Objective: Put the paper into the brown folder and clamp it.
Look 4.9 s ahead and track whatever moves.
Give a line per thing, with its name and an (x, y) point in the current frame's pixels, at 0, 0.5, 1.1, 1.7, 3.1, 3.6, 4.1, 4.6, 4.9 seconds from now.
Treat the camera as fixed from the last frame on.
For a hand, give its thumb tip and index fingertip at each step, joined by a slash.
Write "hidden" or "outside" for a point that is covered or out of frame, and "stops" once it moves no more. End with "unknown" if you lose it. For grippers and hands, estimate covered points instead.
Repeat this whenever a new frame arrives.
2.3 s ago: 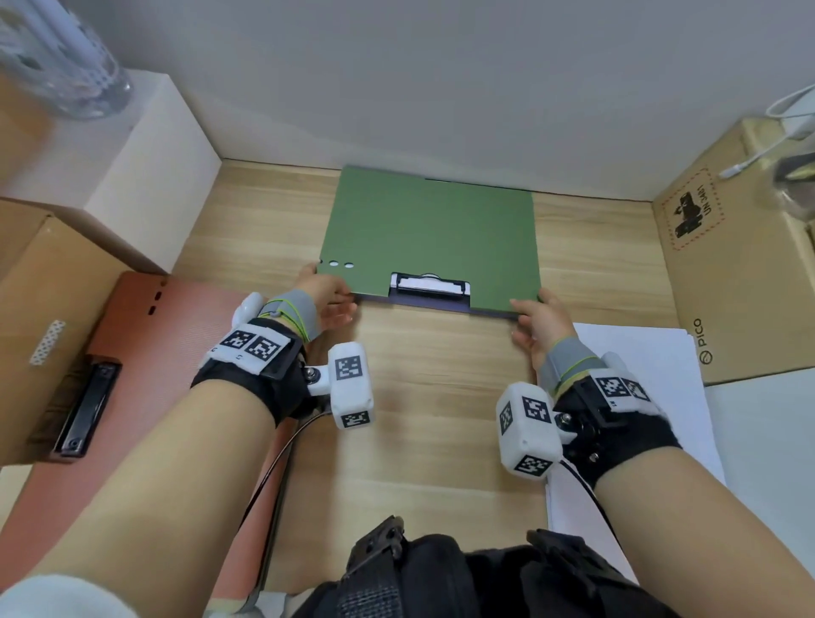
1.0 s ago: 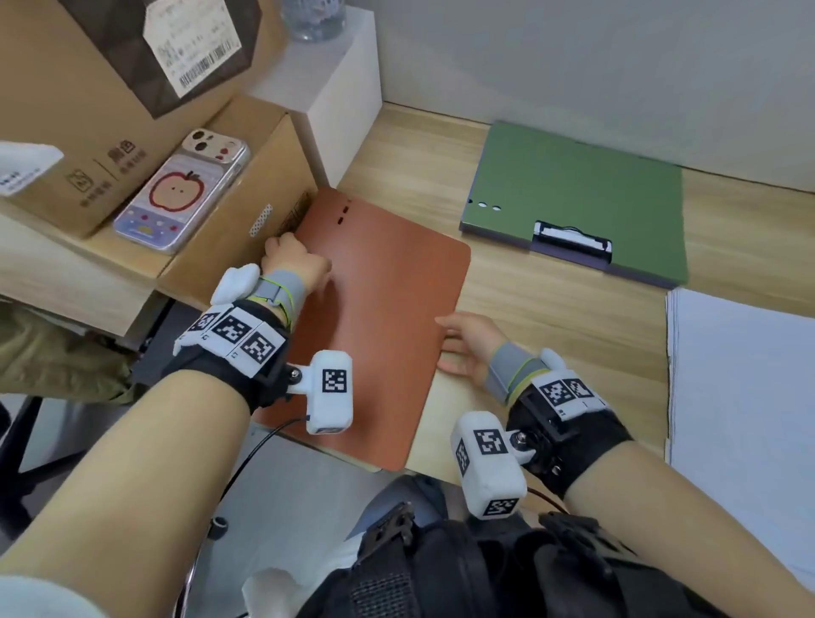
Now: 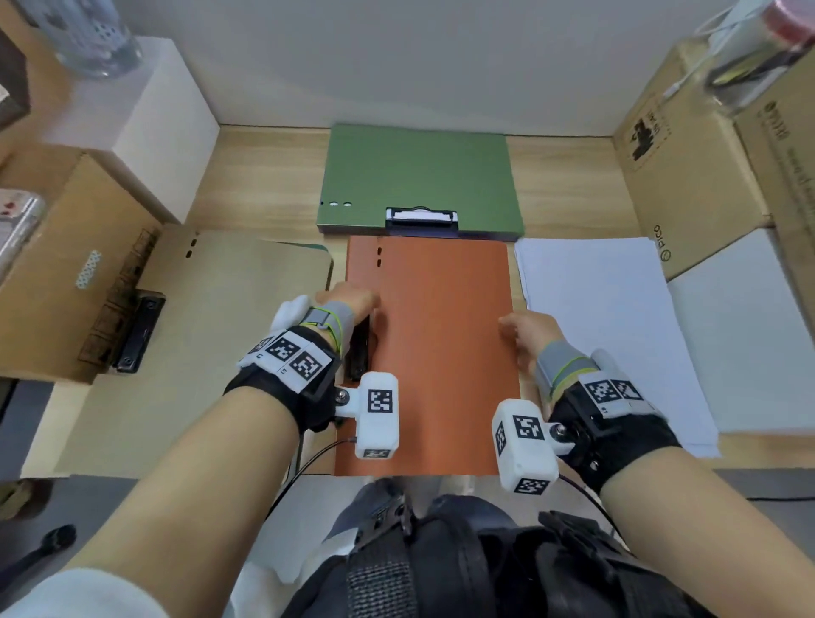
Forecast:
brown folder: (430, 347) (446, 335) (443, 338) (341, 323) (338, 339) stops
bunch of white paper sheets: (609, 325) (609, 325) (609, 325) (609, 325) (609, 325) (587, 334) (593, 333) (574, 272) (513, 173)
left hand: (379, 301)/(357, 303) (425, 298)/(407, 294) (464, 231)/(455, 219) (220, 247)/(245, 215) (505, 296)/(515, 288) (559, 310)/(549, 313) (579, 310)/(564, 299) (520, 283)/(522, 252) (435, 227)/(444, 188)
right hand: (496, 320)/(496, 323) (529, 288)/(526, 284) (445, 179)/(430, 197) (401, 320)/(402, 283) (551, 307)/(547, 284) (628, 337)/(655, 308) (617, 337)/(646, 309) (632, 271)/(673, 254) (587, 210)/(602, 194)

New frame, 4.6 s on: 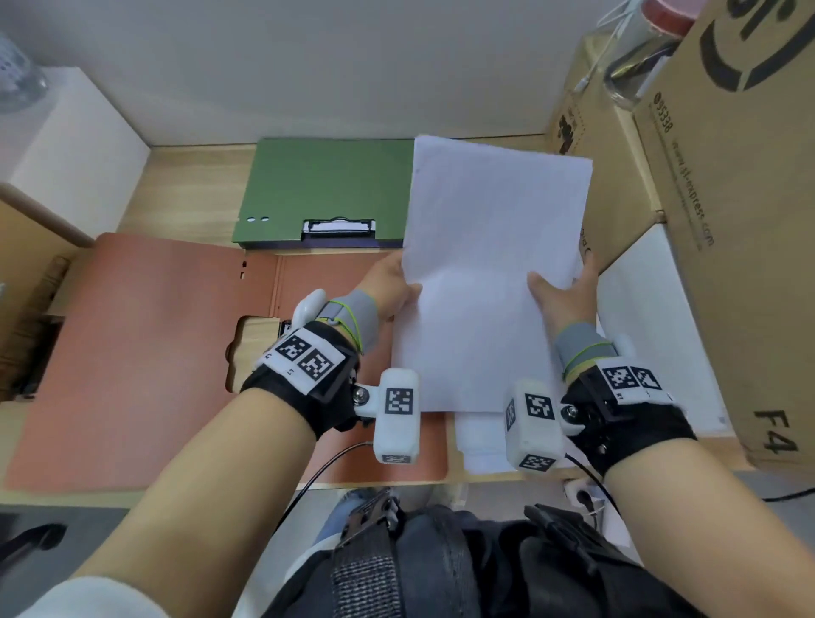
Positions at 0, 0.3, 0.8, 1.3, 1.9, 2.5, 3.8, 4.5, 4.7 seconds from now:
brown folder: (223, 350) (223, 350) (223, 350) (223, 350) (223, 350) (223, 350) (223, 350) (197, 351) (178, 348)
bunch of white paper sheets: (490, 274) (379, 179) (335, 217) (329, 219) (306, 266) (333, 357) (306, 360) (62, 352) (62, 352)
left hand: (415, 290)/(422, 258) (310, 239)/(317, 199) (301, 258)/(299, 225) (307, 265)/(307, 236) (291, 295)/(304, 273) (278, 348)/(267, 352) (290, 344)/(272, 350) (116, 308)/(84, 288) (100, 315)/(65, 290)
right hand: (531, 271)/(577, 251) (459, 214)/(466, 197) (408, 247)/(416, 226) (408, 260)/(414, 240) (411, 270)/(412, 253) (406, 356)/(415, 347) (396, 351)/(414, 341) (229, 319)/(249, 302) (190, 332)/(219, 315)

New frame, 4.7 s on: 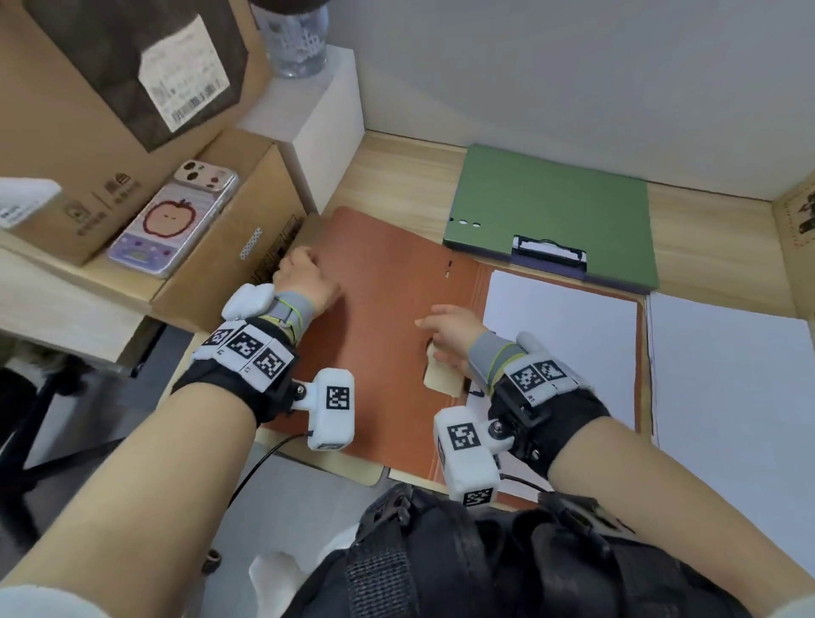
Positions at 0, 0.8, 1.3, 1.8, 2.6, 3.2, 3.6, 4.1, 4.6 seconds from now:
brown folder: (395, 331) (503, 358) (611, 382) (587, 395) (566, 374) (582, 211) (559, 207) (558, 202) (557, 209)
bunch of white paper sheets: (560, 344) (560, 344) hidden hidden (504, 375) (559, 253) (556, 237) (557, 239) (569, 233)
left hand: (336, 282)/(307, 251) (503, 238)/(507, 198) (544, 299)/(507, 277) (512, 324)/(490, 288) (561, 229)/(524, 236) (460, 136)/(442, 182) (448, 196)/(455, 208) (462, 208)/(457, 214) (509, 245)/(514, 235)
right hand: (414, 321)/(426, 308) (489, 209)/(484, 202) (655, 309)/(637, 282) (637, 367)/(626, 350) (629, 331)/(616, 310) (663, 268)/(698, 257) (647, 272)/(647, 272) (628, 244)/(642, 255) (556, 266)/(547, 254)

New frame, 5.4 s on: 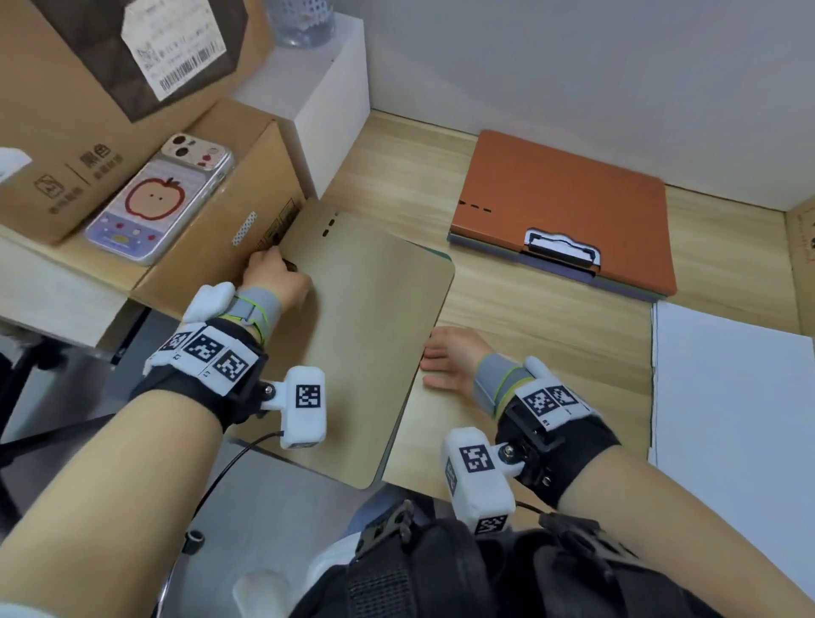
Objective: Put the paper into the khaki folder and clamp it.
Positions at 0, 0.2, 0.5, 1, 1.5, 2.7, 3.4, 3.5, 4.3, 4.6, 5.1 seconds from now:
khaki folder: (350, 338) (353, 339) (404, 334) (523, 384) (557, 397) (490, 372) (457, 365) (458, 364) (448, 367) stops
bunch of white paper sheets: (736, 420) (736, 420) (736, 420) (736, 420) (736, 420) (736, 420) (736, 420) (736, 420) (736, 420) (696, 427) (693, 420)
left hand: (302, 283)/(281, 266) (297, 260)/(270, 235) (359, 255)/(334, 224) (479, 318)/(460, 303) (513, 338)/(483, 327) (454, 246)/(486, 221) (316, 279)/(328, 243) (316, 276)/(322, 240) (649, 363)/(660, 359) (686, 389)/(668, 384) (712, 401)/(678, 384)
right hand: (420, 346)/(415, 337) (429, 345)/(422, 337) (482, 343)/(477, 330) (621, 380)/(622, 380) (669, 391)/(672, 394) (541, 361)/(551, 332) (530, 365)/(554, 328) (529, 365)/(553, 328) (703, 389)/(702, 369) (771, 443)/(799, 425) (759, 453)/(793, 429)

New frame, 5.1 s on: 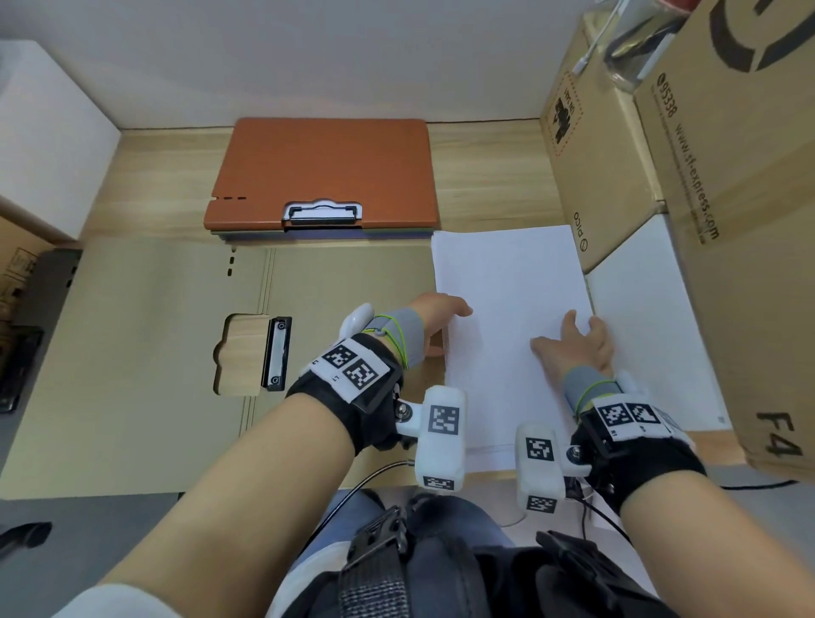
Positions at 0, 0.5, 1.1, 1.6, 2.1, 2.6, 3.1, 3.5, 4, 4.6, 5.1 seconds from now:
bunch of white paper sheets: (512, 331) (513, 319) (380, 161) (373, 195) (379, 200) (384, 203) (386, 333) (386, 351) (385, 351) (375, 352) (378, 355)
left hand: (468, 312)/(456, 306) (444, 329)/(468, 301) (269, 231)/(282, 191) (279, 250)/(282, 214) (284, 261)/(293, 223) (281, 265)/(293, 230) (267, 333)/(258, 337) (277, 342)/(269, 340) (275, 338)/(261, 336) (272, 343)/(260, 347) (287, 340)/(262, 352)
right hand: (540, 342)/(569, 310) (543, 332)/(580, 300) (430, 208)/(440, 185) (404, 233)/(410, 210) (404, 244)/(413, 221) (413, 238)/(417, 222) (409, 335)/(417, 329) (410, 348)/(419, 341) (410, 347)/(419, 341) (395, 346)/(412, 341) (392, 327)/(419, 304)

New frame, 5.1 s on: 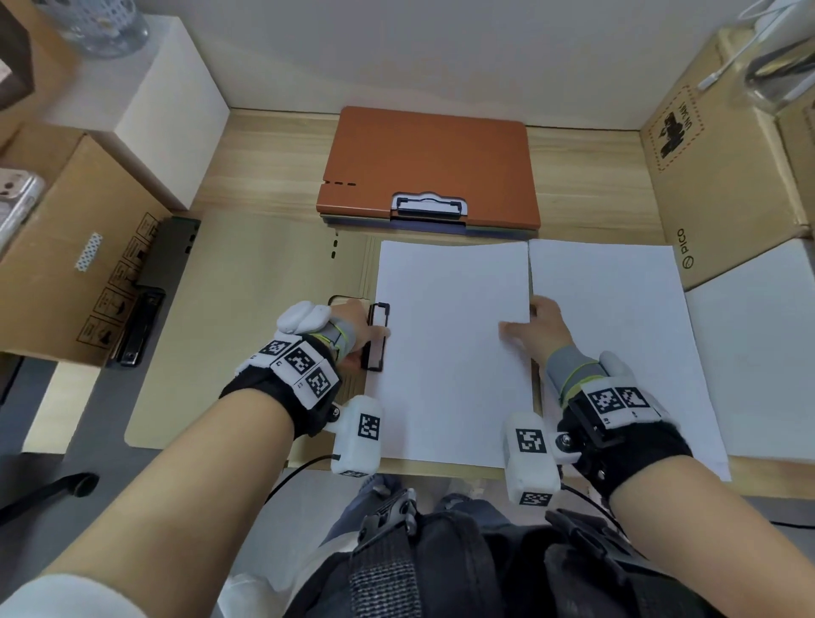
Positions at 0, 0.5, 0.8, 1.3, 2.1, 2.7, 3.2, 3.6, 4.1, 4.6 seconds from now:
khaki folder: (261, 321) (261, 321) (239, 334) (200, 342) (445, 339) (474, 357) (454, 352) (451, 246) (432, 176) (432, 145)
bunch of white paper sheets: (450, 350) (487, 314) (487, 314) (487, 314) (487, 314) (428, 326) (376, 337) (391, 264) (412, 230) (426, 220)
left hand: (387, 325)/(361, 335) (235, 271)/(202, 247) (208, 287)/(175, 267) (171, 259)/(176, 244) (428, 255)/(417, 239) (406, 295)/(382, 271) (392, 211)/(389, 206) (340, 117)/(323, 76) (316, 182)/(291, 172) (336, 215)/(325, 196)
right hand: (495, 324)/(516, 304) (339, 296)/(352, 279) (298, 317)/(314, 300) (292, 309)/(312, 292) (489, 230)/(479, 193) (534, 325)/(519, 305) (510, 300)/(513, 291) (513, 245)/(545, 235) (520, 256)/(532, 244) (520, 224)/(535, 207)

